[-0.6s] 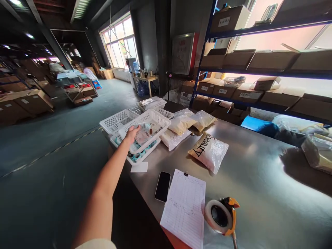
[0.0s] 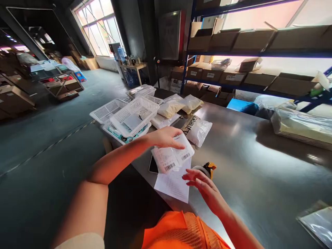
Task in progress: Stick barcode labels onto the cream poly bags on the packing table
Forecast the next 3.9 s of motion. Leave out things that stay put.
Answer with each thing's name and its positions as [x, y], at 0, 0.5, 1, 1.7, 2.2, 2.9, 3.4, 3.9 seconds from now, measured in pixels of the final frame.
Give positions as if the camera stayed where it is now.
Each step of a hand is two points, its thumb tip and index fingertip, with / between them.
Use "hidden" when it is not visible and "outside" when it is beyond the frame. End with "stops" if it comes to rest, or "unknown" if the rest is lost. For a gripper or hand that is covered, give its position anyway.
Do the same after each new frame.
strip of barcode labels on blue backing: [173, 152] [176, 164] [177, 178] [241, 205] outside outside outside outside
brown cardboard roll core: hidden hidden hidden [234, 209] [271, 240] [270, 238] [217, 197] [212, 189]
left hand: [183, 146]/[180, 142] [188, 161]/[184, 156] [193, 174]/[184, 171] [261, 197]/[244, 179] outside/[284, 216] outside/[284, 220] [249, 219]/[239, 200] [260, 214]/[240, 194]
right hand: [196, 178]/[186, 172] [196, 169]/[192, 173] [253, 179]/[249, 174] outside outside outside outside unknown

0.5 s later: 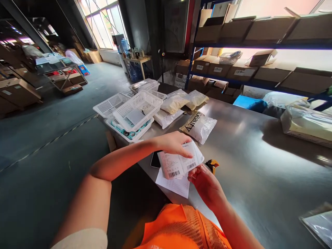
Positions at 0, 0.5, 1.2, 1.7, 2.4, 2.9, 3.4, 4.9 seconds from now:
strip of barcode labels on blue backing: [180, 159] [180, 172] [246, 204] outside outside outside outside hidden
brown cardboard roll core: hidden hidden outside outside outside [276, 230] [276, 221] hidden
left hand: [192, 157]/[188, 151] [197, 170]/[187, 166] [270, 198]/[251, 178] outside/[293, 219] outside/[292, 222] [253, 218]/[243, 198] [265, 214]/[245, 193] [171, 155]/[171, 154]
right hand: [201, 166]/[196, 169] [261, 179]/[257, 174] outside outside outside outside unknown

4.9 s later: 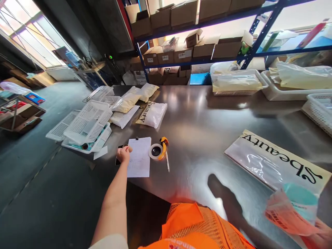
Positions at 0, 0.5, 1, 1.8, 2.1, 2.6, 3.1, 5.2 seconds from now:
strip of barcode labels on blue backing: hidden hidden [215, 176] [205, 187] [212, 203] [205, 229] [266, 248] hidden
cream poly bag with beauty logo: [275, 165] [275, 165] [275, 165] [275, 165] [275, 165] [275, 165] [275, 165] [281, 170]

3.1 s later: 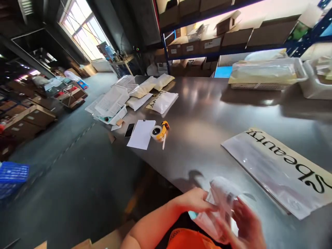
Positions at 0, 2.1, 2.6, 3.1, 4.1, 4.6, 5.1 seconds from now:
strip of barcode labels on blue backing: [218, 207] hidden hidden [207, 197] [222, 208] [222, 208] [217, 212]
cream poly bag with beauty logo: [278, 169] [282, 167] [258, 162] [239, 179] [230, 179] stops
cream poly bag: outside outside outside outside outside outside [239, 142]
cream poly bag: hidden hidden hidden hidden hidden outside [242, 148]
right hand: [220, 214]/[235, 194] [281, 215]/[273, 192] [267, 186]/[261, 185] [290, 181]/[283, 178] outside outside [268, 138]/[265, 136]

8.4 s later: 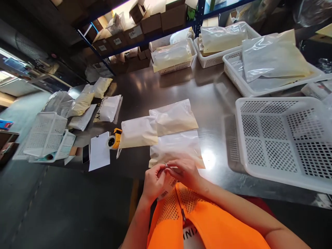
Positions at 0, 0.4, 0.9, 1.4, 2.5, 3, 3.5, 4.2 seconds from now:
strip of barcode labels on blue backing: [166, 185] [163, 178] [167, 201] [173, 174] [168, 178] [137, 190] [137, 191] [158, 174]
single white barcode label: hidden [181, 154] [191, 141] [180, 146] [179, 157] [190, 155] stops
left hand: [165, 169]/[168, 169] [157, 173]/[158, 175] [163, 185]/[167, 189] [169, 161]/[170, 161] [162, 166]/[162, 167] [126, 178]/[129, 175] [125, 180]/[130, 179] [154, 162]/[155, 165]
right hand: [168, 169]/[168, 165] [184, 145]/[184, 152] [190, 135]/[190, 141] [175, 146]/[176, 151] [181, 153]/[184, 156] [189, 152]/[195, 154] [200, 161]/[204, 149] [181, 162]/[179, 151]

